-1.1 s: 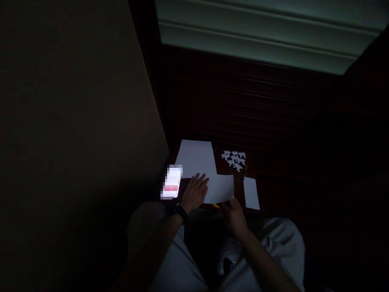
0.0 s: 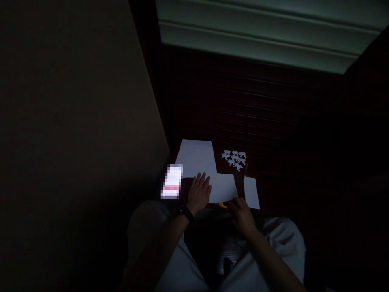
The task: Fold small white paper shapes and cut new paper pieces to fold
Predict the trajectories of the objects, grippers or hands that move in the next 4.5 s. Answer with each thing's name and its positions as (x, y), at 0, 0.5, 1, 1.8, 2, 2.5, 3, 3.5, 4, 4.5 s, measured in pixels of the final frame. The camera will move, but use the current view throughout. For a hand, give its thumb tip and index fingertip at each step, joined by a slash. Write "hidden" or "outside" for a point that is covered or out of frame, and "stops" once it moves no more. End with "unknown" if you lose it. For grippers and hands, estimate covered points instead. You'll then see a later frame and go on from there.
yellow utility knife: (223, 205) (225, 205) (221, 206) (217, 205) (217, 205) (218, 205) (217, 205) (224, 209) (241, 200) (269, 196)
white paper sheet: (217, 188) (217, 187) (217, 188) (218, 187) (218, 187) (218, 187) (218, 187) (218, 187) (217, 192) (218, 173)
right hand: (231, 209)/(226, 204) (233, 209)/(228, 203) (229, 209)/(224, 204) (227, 209)/(220, 202) (228, 210)/(221, 202) (229, 211)/(222, 203) (227, 211)/(220, 203) (233, 216)/(226, 204) (246, 210)/(246, 198) (265, 203)/(271, 197)

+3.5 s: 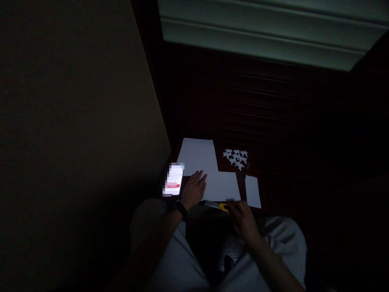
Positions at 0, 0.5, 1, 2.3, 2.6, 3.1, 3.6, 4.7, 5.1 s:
yellow utility knife: (224, 208) (242, 199) (269, 195) (246, 178) (247, 178) (247, 178) (253, 195) (247, 190) (242, 191)
white paper sheet: (219, 186) (218, 190) (218, 172) (220, 186) (219, 187) (219, 187) (217, 185) stops
left hand: (205, 184)/(208, 175) (212, 211)/(217, 194) (205, 183)/(207, 181) (219, 179)/(232, 168) (222, 176)/(228, 171) (224, 174)/(229, 173) (222, 173)/(226, 172) stops
right hand: (233, 214)/(226, 202) (246, 208)/(247, 197) (265, 202)/(272, 196) (236, 180)/(240, 174) (237, 180)/(241, 175) (248, 182)/(251, 177) (257, 203)/(256, 195) (253, 197)/(250, 190) (248, 198)/(245, 189)

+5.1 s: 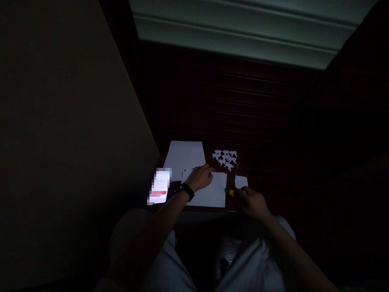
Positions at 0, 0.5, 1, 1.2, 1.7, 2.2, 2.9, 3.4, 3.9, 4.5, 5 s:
yellow utility knife: (233, 193) (227, 193) (226, 195) (225, 196) (227, 201) (236, 179) (223, 192) (222, 198) (221, 201) stops
white paper sheet: (204, 189) (202, 190) (196, 199) (195, 200) (199, 197) (210, 172) (199, 181) (200, 182) (201, 182) hidden hidden
left hand: (210, 174)/(215, 172) (213, 174)/(212, 173) (209, 224)/(215, 189) (203, 222)/(211, 196) (203, 209)/(214, 199) (208, 179)/(222, 169) (210, 195)/(216, 180) (216, 182)/(219, 174) (214, 180)/(216, 171) unknown
right hand: (238, 199)/(235, 190) (233, 196)/(230, 190) (232, 198)/(229, 192) (231, 199)/(227, 193) (233, 204)/(230, 199) (240, 185)/(237, 176) (227, 196)/(225, 189) (227, 203)/(224, 196) (227, 206)/(223, 196) (229, 210)/(223, 198) (230, 212)/(224, 200)

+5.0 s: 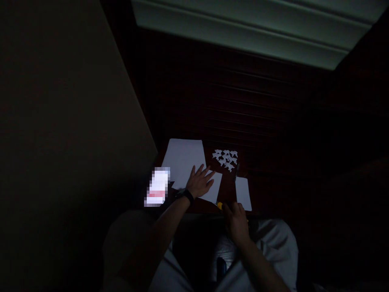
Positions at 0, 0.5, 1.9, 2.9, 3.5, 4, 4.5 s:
yellow utility knife: (221, 206) (233, 199) (245, 189) stops
white paper sheet: hidden (199, 182) (195, 185) (191, 168) (199, 182) (207, 196) (208, 195)
white paper half-sheet: hidden hidden (188, 188) (184, 170) (187, 169) stops
right hand: (230, 215)/(223, 202) (237, 206)/(236, 197) (208, 181)/(213, 175) (208, 164)/(210, 167) unknown

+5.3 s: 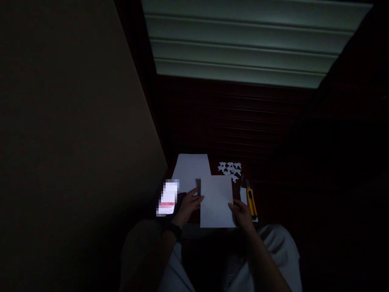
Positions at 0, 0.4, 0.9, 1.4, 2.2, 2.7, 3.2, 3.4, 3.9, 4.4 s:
left hand: (203, 197)/(201, 189) (208, 203)/(208, 200) (206, 203)/(207, 200) (205, 204)/(207, 200) (205, 204)/(207, 200) (204, 202)/(206, 198) (201, 199)/(203, 194) stops
right hand: (231, 205)/(231, 202) (236, 203)/(237, 200) (239, 202)/(238, 199) unknown

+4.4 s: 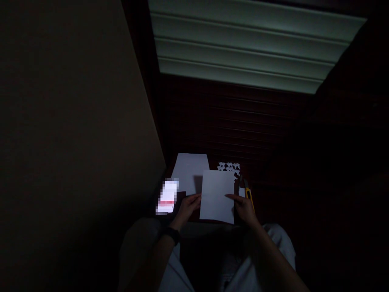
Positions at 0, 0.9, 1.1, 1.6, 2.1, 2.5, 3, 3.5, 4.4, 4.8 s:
white paper sheet: (218, 195) (220, 189) (220, 193) (212, 190) (210, 207) (211, 206) (222, 218) (222, 210) (215, 210) (210, 214)
left hand: (201, 198)/(203, 194) (204, 188)/(204, 183) (202, 191)/(202, 184) (218, 207)/(216, 196) (194, 196)/(198, 191) (191, 189)/(195, 189) (195, 193)/(197, 192) (195, 193)/(196, 193) (201, 195)/(204, 192) (202, 197)/(202, 200)
right hand: (234, 203)/(228, 196) (239, 198)/(232, 190) (239, 198)/(232, 192) (220, 227)/(214, 211) (237, 202)/(233, 198) (238, 208)/(232, 205) (232, 208)/(228, 206) (235, 207)/(230, 200) (230, 211)/(225, 202) (223, 220)/(223, 205)

